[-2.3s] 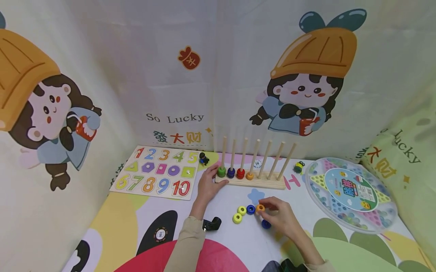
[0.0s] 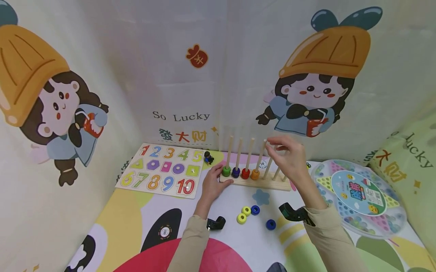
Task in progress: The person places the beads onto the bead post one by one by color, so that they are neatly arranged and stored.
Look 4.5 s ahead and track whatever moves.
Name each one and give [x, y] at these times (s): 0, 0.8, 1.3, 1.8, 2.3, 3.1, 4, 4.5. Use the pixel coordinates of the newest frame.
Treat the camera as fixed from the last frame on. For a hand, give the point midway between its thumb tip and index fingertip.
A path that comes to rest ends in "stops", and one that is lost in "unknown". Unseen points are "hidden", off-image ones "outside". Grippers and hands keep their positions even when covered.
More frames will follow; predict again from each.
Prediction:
yellow bead: [246, 211] [246, 211] [246, 212] [251, 201] [259, 189] [277, 155] [265, 177] [265, 177]
right hand: [268, 145] [247, 207] [245, 214] [250, 204] [259, 191] [281, 157] [282, 139] [270, 163]

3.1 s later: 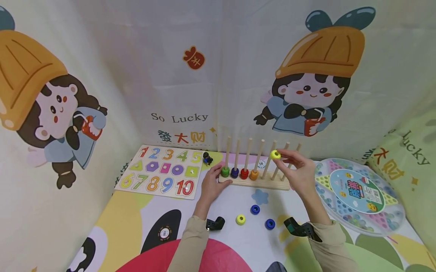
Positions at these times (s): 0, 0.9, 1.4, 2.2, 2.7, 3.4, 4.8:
yellow bead: [275, 155] [263, 177] stops
yellow bead: [240, 219] [240, 219] [240, 219] [240, 219] [241, 219] [240, 218] [264, 179]
right hand: [278, 156] [279, 139] [268, 162] [242, 210] [241, 221] [241, 220] [265, 181]

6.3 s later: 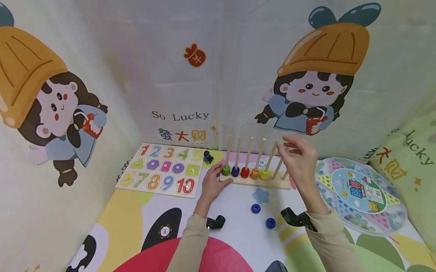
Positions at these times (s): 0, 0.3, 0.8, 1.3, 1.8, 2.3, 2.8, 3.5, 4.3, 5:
blue bead: [255, 209] [255, 209] [255, 209] [256, 208] [256, 208] [266, 188] [285, 161] [292, 139] [275, 177] [275, 177]
right hand: [282, 142] [277, 160] [266, 193] [257, 211] [257, 211] [268, 190] [288, 163] [295, 139] [296, 150] [279, 198]

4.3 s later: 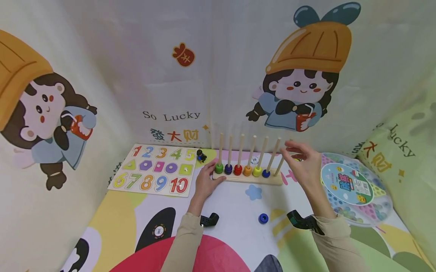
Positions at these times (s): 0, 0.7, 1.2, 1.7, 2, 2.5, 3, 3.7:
blue bead: [263, 218] [263, 218] [263, 218] [264, 219] [264, 214] [266, 205] [272, 190] [278, 158]
right hand: [285, 147] [271, 194] [265, 218] [263, 221] [263, 218] [266, 209] [272, 192] [281, 159]

